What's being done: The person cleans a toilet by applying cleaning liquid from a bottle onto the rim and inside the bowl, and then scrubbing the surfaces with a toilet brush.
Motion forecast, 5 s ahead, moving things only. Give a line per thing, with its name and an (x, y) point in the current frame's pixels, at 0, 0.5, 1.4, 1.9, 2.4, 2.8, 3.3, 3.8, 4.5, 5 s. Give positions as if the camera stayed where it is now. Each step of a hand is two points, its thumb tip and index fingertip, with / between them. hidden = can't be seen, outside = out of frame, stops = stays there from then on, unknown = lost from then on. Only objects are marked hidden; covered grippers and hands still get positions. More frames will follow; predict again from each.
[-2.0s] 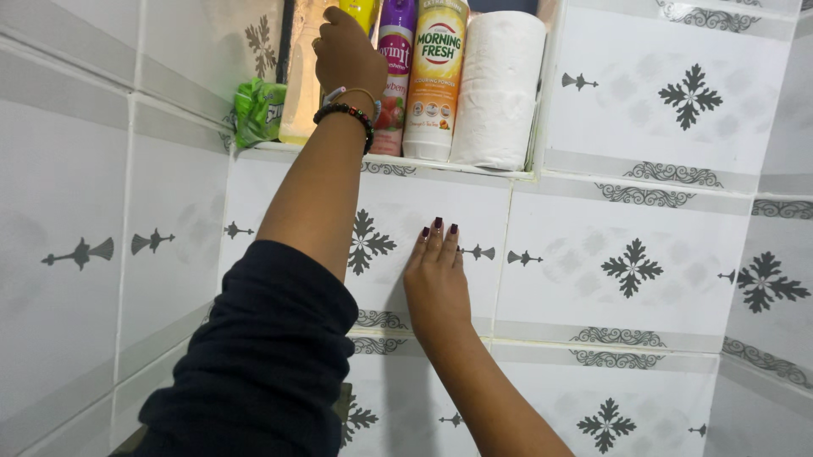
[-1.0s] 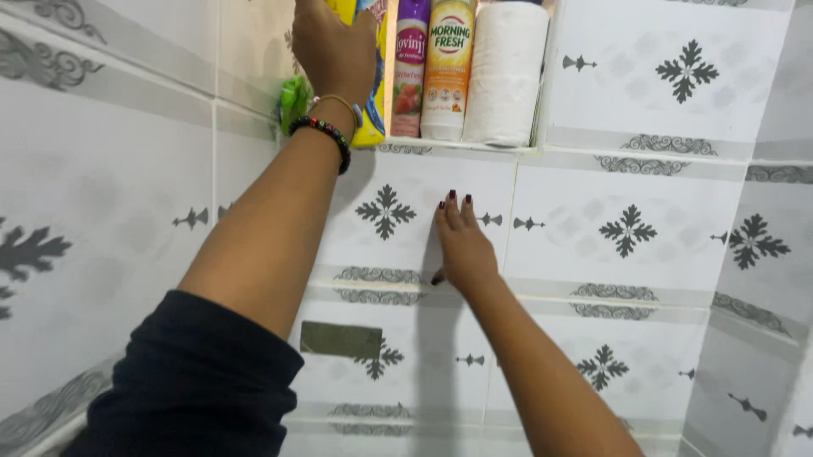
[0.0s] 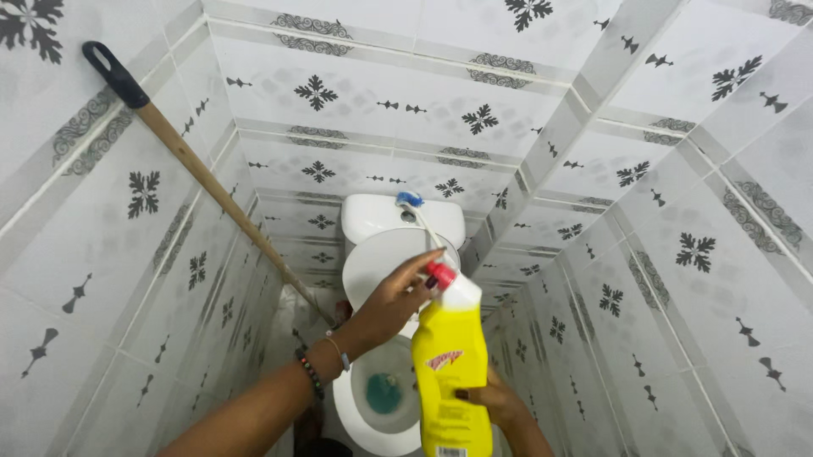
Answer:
yellow toilet cleaner bottle: (452, 368) (476, 432) (505, 433) (510, 391) (485, 270) (474, 267) (494, 293) (498, 361) (548, 403) (480, 294)
red bottle cap: (441, 274) (423, 364) (417, 378) (380, 384) (353, 408) (341, 410) (356, 406) (410, 378) hidden hidden
white toilet brush with blue bristles: (428, 231) (428, 231) (428, 231) (428, 231) (428, 231) (428, 231) (428, 231) (428, 231) (437, 255) (344, 267)
left hand: (428, 293)/(442, 257) (438, 342)/(419, 366) (413, 359)/(427, 360) (373, 378)/(380, 372) (355, 416)/(358, 404) (336, 411)/(340, 400) (352, 405)/(358, 397) (412, 347)/(420, 364) (453, 304)/(448, 317) (354, 356)/(348, 361)
right hand: (463, 394)/(447, 353) (468, 443)/(464, 406) (501, 445)/(493, 413) (495, 395)/(501, 363) (459, 276)/(450, 257) (448, 281)/(436, 262) (472, 293)/(464, 271) (491, 356)/(504, 329) (543, 404)/(567, 372) (469, 295)/(456, 274)

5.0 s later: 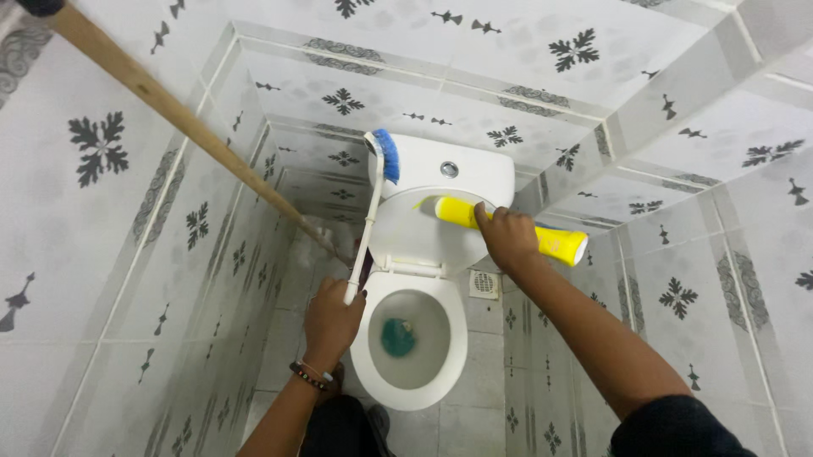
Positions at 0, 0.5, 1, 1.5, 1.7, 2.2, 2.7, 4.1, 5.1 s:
yellow toilet cleaner bottle: (508, 230) (571, 252) (559, 251) (562, 276) (563, 283) (539, 273) (507, 266) (521, 269) (479, 205)
white toilet brush with blue bristles: (372, 216) (346, 229) (345, 226) (349, 228) (350, 231) (347, 233) (344, 235) (323, 235) (303, 239)
left hand: (362, 292)/(354, 294) (350, 310)/(345, 313) (348, 310)/(342, 315) (349, 311)/(344, 312) (350, 314)/(344, 315) (349, 315)/(344, 316) (348, 317)/(344, 319) (328, 322)/(323, 323) (321, 320)/(317, 323)
right hand: (494, 230)/(483, 203) (543, 246)/(539, 226) (544, 249)/(537, 221) (548, 277)/(546, 245) (548, 280)/(548, 254) (520, 273)/(528, 249) (491, 262)/(492, 241) (503, 263)/(494, 245) (468, 208)/(454, 180)

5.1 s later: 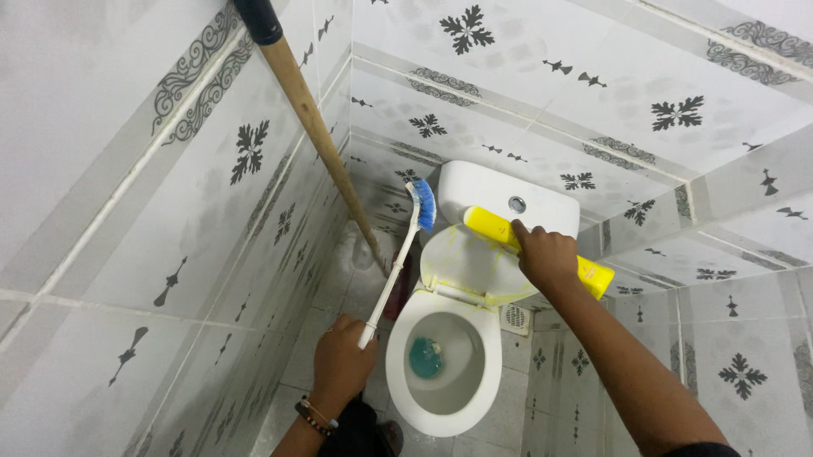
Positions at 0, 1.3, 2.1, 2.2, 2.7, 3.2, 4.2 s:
yellow toilet cleaner bottle: (539, 251) (650, 305) (651, 326) (652, 310) (570, 202) (581, 212) (631, 258)
white toilet brush with blue bristles: (399, 263) (440, 275) (440, 274) (437, 270) (407, 251) (398, 240) (397, 242)
left hand: (371, 337)/(367, 339) (402, 344)/(395, 341) (399, 340)/(392, 338) (395, 338)/(388, 336) (370, 318)/(363, 316) (358, 306)/(352, 304) (356, 301)/(354, 299)
right hand: (527, 252)/(517, 222) (632, 299)/(629, 275) (638, 315)/(633, 291) (634, 296)/(634, 280) (554, 194)/(550, 177) (558, 201)/(557, 193) (599, 245)/(615, 239)

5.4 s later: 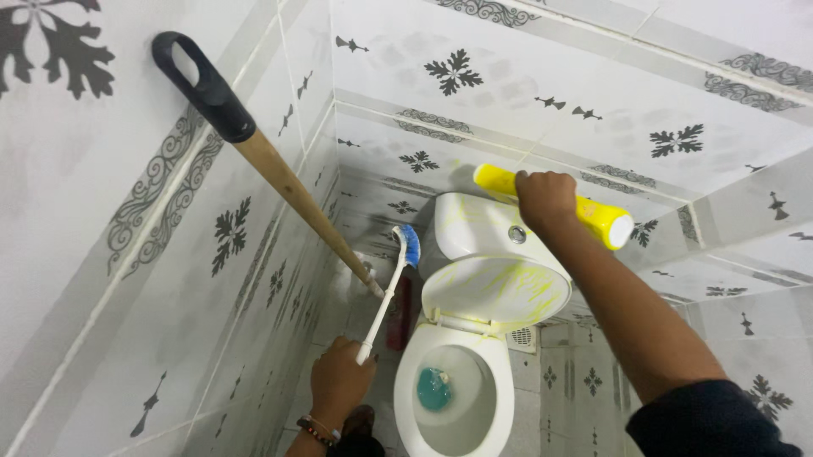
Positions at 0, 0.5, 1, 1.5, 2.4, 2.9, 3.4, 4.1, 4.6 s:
yellow toilet cleaner bottle: (553, 204) (637, 274) (648, 332) (560, 256) (605, 374) (612, 426) (568, 414) outside outside
white toilet brush with blue bristles: (390, 292) (399, 287) (424, 294) (402, 280) (415, 287) (434, 301) (431, 299) (444, 314) (455, 371)
left hand: (371, 359)/(362, 359) (376, 356)/(371, 355) (391, 361)/(382, 364) (380, 356)/(372, 354) (392, 362)/(386, 360) (406, 381)/(401, 380) (405, 381)/(400, 377) (418, 401)/(408, 398) (457, 422)/(462, 424)
right hand: (529, 194)/(527, 186) (610, 266)/(612, 254) (610, 316)/(628, 305) (537, 253)/(538, 234) (588, 371)/(580, 342) (579, 405)/(596, 396) (551, 403)/(560, 390) (549, 437)/(577, 438) outside

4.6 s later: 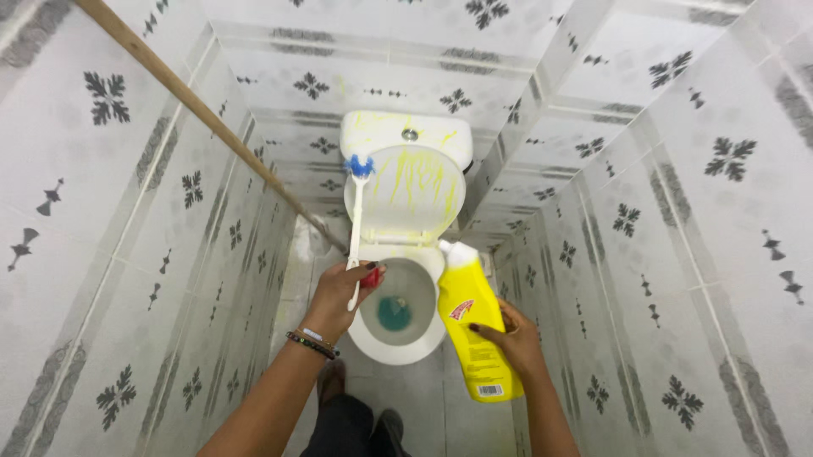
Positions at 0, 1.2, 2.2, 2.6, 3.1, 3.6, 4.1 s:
yellow toilet cleaner bottle: (476, 326) (461, 395) (471, 383) (481, 376) (485, 376) (482, 367) (462, 367)
red bottle cap: (372, 277) (398, 258) (419, 265) (421, 251) (423, 245) (421, 239) (409, 252)
white toilet brush with blue bristles: (357, 231) (377, 206) (410, 214) (396, 194) (395, 205) (387, 206) (374, 209)
left hand: (367, 268)/(373, 272) (392, 269)/(398, 247) (408, 262)/(411, 258) (418, 255)/(412, 239) (418, 249)/(407, 237) (418, 245)/(405, 232) (402, 259)/(387, 244)
right hand: (479, 329)/(487, 299) (454, 373)/(466, 326) (466, 370)/(479, 322) (477, 356)/(487, 307) (479, 359)/(486, 312) (478, 352)/(492, 307) (462, 354)/(468, 305)

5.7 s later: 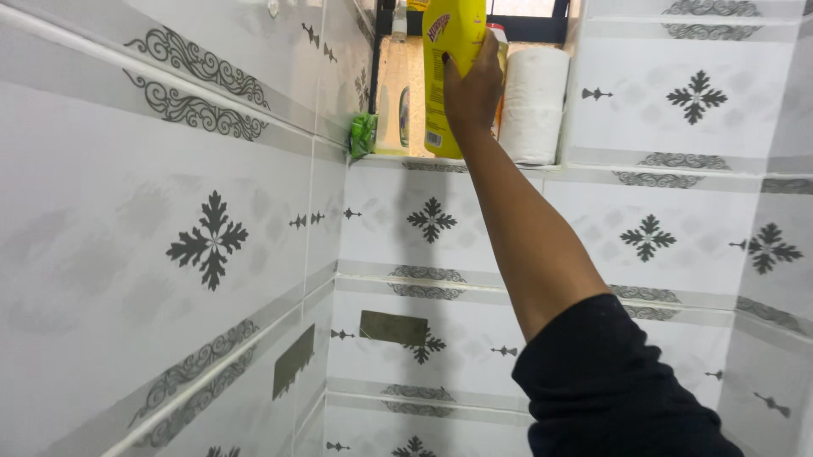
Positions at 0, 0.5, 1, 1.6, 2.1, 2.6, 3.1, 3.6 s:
yellow toilet cleaner bottle: (453, 63) (456, 105) (402, 105) hidden hidden hidden hidden hidden
right hand: (449, 59)/(481, 30) (444, 150)/(464, 119) (391, 167)/(407, 137) outside outside outside outside outside

